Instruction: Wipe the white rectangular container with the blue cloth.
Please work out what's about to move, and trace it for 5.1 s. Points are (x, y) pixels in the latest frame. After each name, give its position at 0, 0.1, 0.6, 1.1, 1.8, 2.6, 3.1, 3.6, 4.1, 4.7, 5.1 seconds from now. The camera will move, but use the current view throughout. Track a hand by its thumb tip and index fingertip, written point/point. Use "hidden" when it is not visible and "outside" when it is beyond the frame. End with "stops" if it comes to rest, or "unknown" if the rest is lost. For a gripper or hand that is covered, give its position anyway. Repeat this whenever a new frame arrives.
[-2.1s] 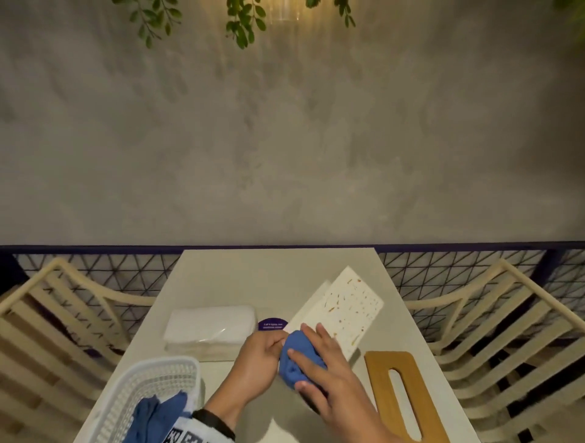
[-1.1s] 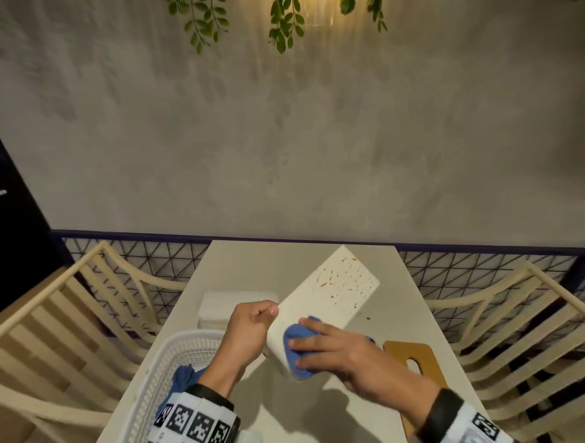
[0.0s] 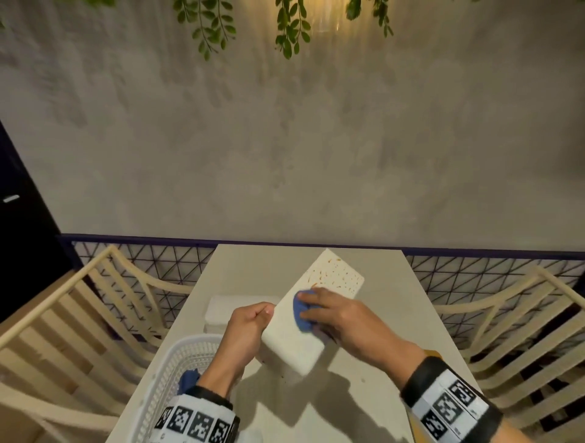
white rectangular container: (310, 313) (314, 308) (324, 317) (316, 324) (310, 315) (314, 321) (313, 325) (306, 324) (304, 338) (303, 326) (310, 318)
blue cloth: (305, 311) (294, 316) (310, 308) (304, 321) (277, 333) (299, 319) (314, 309) (300, 340) (322, 292) (332, 303) (306, 292)
left hand: (271, 307)/(278, 323) (267, 305)/(277, 317) (274, 305)/(280, 323) (269, 313)/(278, 330) (261, 316)/(280, 320) (262, 311)/(276, 324) (270, 307)/(281, 323) (255, 309)/(268, 322) (261, 314)/(276, 325) (255, 310)/(271, 319) (257, 309)/(273, 317)
right hand: (313, 322)/(301, 317) (305, 335)/(288, 333) (315, 321)/(302, 316) (317, 329)/(301, 324) (283, 344)/(271, 345) (302, 331)/(292, 335) (320, 314)/(309, 314) (315, 350)/(300, 359) (331, 299)/(322, 296) (351, 311)/(333, 304) (312, 305)/(296, 300)

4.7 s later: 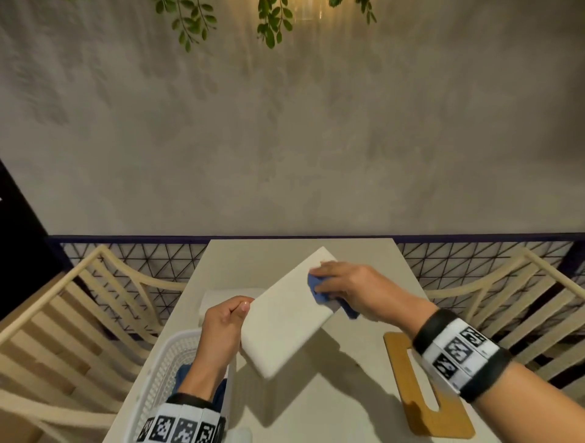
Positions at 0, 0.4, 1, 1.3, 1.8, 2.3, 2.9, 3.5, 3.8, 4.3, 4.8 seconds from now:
white rectangular container: (293, 312) (300, 305) (295, 321) (297, 321) (287, 317) (299, 310) (316, 316) (296, 315) (295, 321) (301, 332) (317, 351)
blue cloth: (321, 289) (295, 279) (324, 270) (337, 276) (319, 268) (319, 275) (338, 274) (321, 276) (312, 266) (336, 270) (335, 298)
left hand: (246, 299)/(261, 307) (248, 298)/(263, 305) (241, 305)/(260, 313) (245, 306)/(262, 315) (241, 300)/(260, 307) (295, 301)/(292, 311) (316, 278)/(319, 287) (285, 282)/(288, 290) (284, 289)/(284, 302) (284, 307)/(281, 314) (305, 305)/(306, 319)
right hand: (339, 296)/(321, 290) (301, 292)/(286, 287) (340, 279)/(324, 273) (349, 287)/(333, 280) (321, 272)/(301, 248) (326, 274)/(307, 259) (348, 284)/(330, 260) (332, 283)/(316, 276) (319, 277)/(303, 262) (333, 267)/(319, 254) (322, 294)/(314, 282)

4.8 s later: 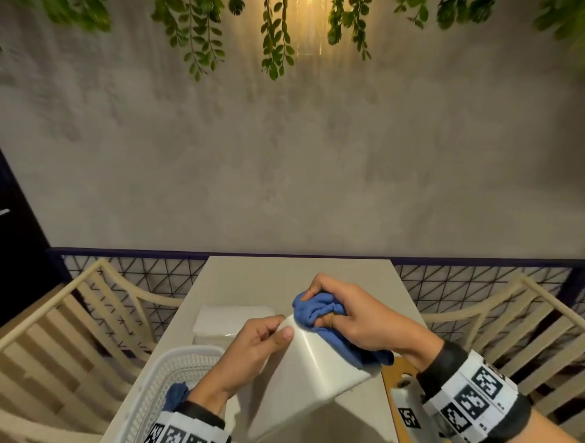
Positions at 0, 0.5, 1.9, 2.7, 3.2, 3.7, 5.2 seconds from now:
white rectangular container: (306, 373) (299, 338) (284, 325) (317, 334) (318, 341) (297, 331) (325, 336)
blue cloth: (325, 320) (331, 325) (296, 346) (317, 326) (346, 328) (294, 338) (304, 340)
left hand: (296, 326)/(298, 340) (285, 316)/(271, 332) (258, 302)/(250, 326) (289, 306)/(282, 327) (285, 314)/(278, 340) (268, 301)/(258, 323) (279, 324)/(280, 332)
right hand: (313, 315)/(306, 304) (328, 327)/(315, 304) (301, 346)/(289, 338) (306, 334)/(300, 319) (345, 328)/(333, 316) (294, 339)/(280, 329) (299, 352)/(293, 317)

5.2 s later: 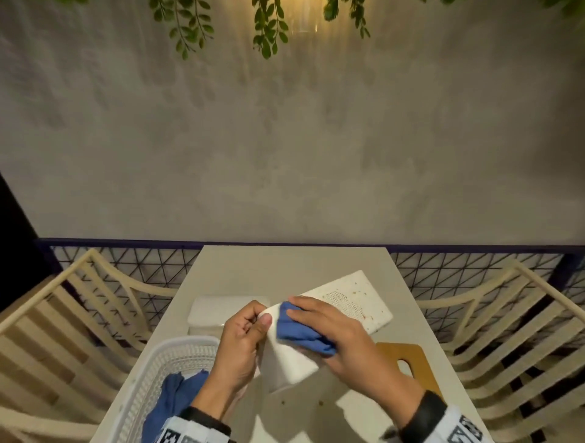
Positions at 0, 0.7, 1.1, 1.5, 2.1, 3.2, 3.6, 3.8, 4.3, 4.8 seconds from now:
white rectangular container: (322, 327) (307, 319) (307, 305) (293, 309) (288, 312) (280, 318) (289, 334) (301, 334) (293, 363) (312, 359)
blue cloth: (301, 331) (310, 305) (277, 315) (292, 340) (277, 343) (308, 310) (314, 300) (297, 348) (340, 327) (337, 328)
left hand: (275, 315)/(275, 324) (260, 310)/(259, 322) (248, 297)/(248, 308) (237, 303)/(235, 314) (238, 304)/(217, 325) (236, 302)/(215, 331) (250, 316)/(228, 341) (249, 314)/(226, 338) (252, 331)/(222, 350) (310, 340)/(297, 353)
right hand: (295, 343)/(289, 308) (313, 310)/(298, 290) (278, 320)/(263, 301) (294, 341)/(276, 324) (286, 339)/(259, 332) (317, 310)/(295, 296) (317, 305)/(304, 289) (299, 349)/(279, 336) (330, 321)/(315, 311) (347, 321)/(325, 312)

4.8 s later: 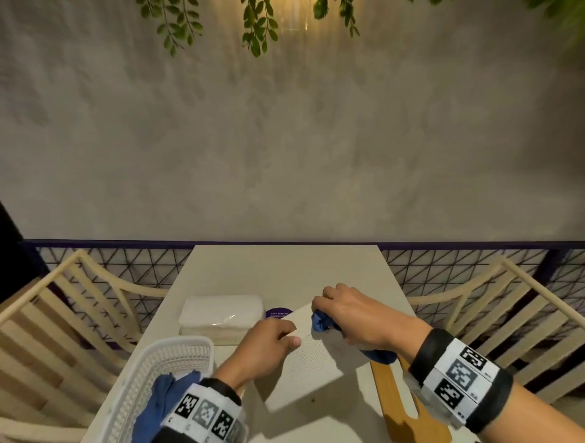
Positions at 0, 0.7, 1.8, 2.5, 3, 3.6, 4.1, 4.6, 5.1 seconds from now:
white rectangular container: (303, 356) (297, 339) (284, 347) (282, 330) (287, 329) (309, 369) (311, 339) (305, 327) (300, 319)
blue cloth: (327, 324) (315, 319) (322, 307) (311, 316) (343, 288) (353, 311) (327, 347) (314, 324) (316, 315)
left hand: (301, 337)/(288, 350) (285, 303)/(279, 322) (268, 311)/(264, 332) (257, 296)/(256, 316) (260, 305)/(262, 321) (295, 340)/(298, 341) (289, 324)/(283, 336) (278, 306)/(272, 321) (273, 302)/(270, 316)
right hand: (338, 318)/(316, 309) (321, 324)/(303, 310) (295, 319)/(285, 312) (292, 332)/(276, 326) (338, 284)/(322, 269) (328, 307)/(321, 295) (336, 342)/(313, 328) (308, 324)/(285, 314) (321, 310)/(304, 303)

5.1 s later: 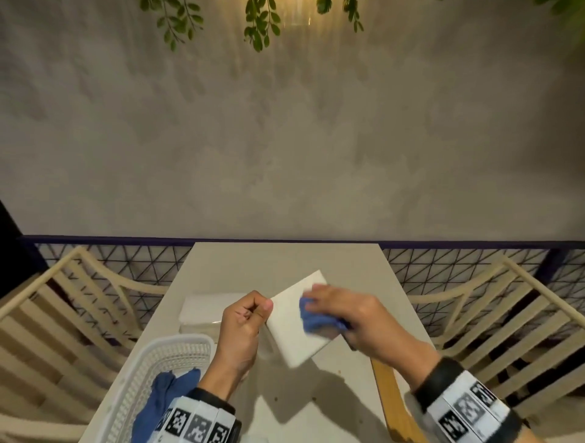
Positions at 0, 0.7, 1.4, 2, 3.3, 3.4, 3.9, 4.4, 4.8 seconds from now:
white rectangular container: (302, 320) (297, 326) (291, 331) (301, 361) (296, 325) (305, 321) (314, 319) (321, 338) (314, 300)
blue cloth: (318, 316) (306, 295) (333, 300) (323, 307) (325, 287) (301, 324) (313, 356) (398, 329) (387, 345)
left hand: (275, 303)/(271, 317) (266, 296)/(266, 316) (252, 299)/(247, 317) (293, 333)/(285, 338) (252, 319)/(246, 327) (249, 310)/(244, 320) (259, 302)/(249, 321) (282, 334)/(263, 331) (276, 327)/(271, 335)
right hand: (323, 311)/(306, 303) (305, 303)/(293, 285) (313, 288)/(306, 272) (301, 304)/(287, 290) (327, 293)/(312, 276) (312, 323)/(288, 308) (312, 349)/(295, 339) (382, 282)/(370, 283) (371, 322)/(373, 303)

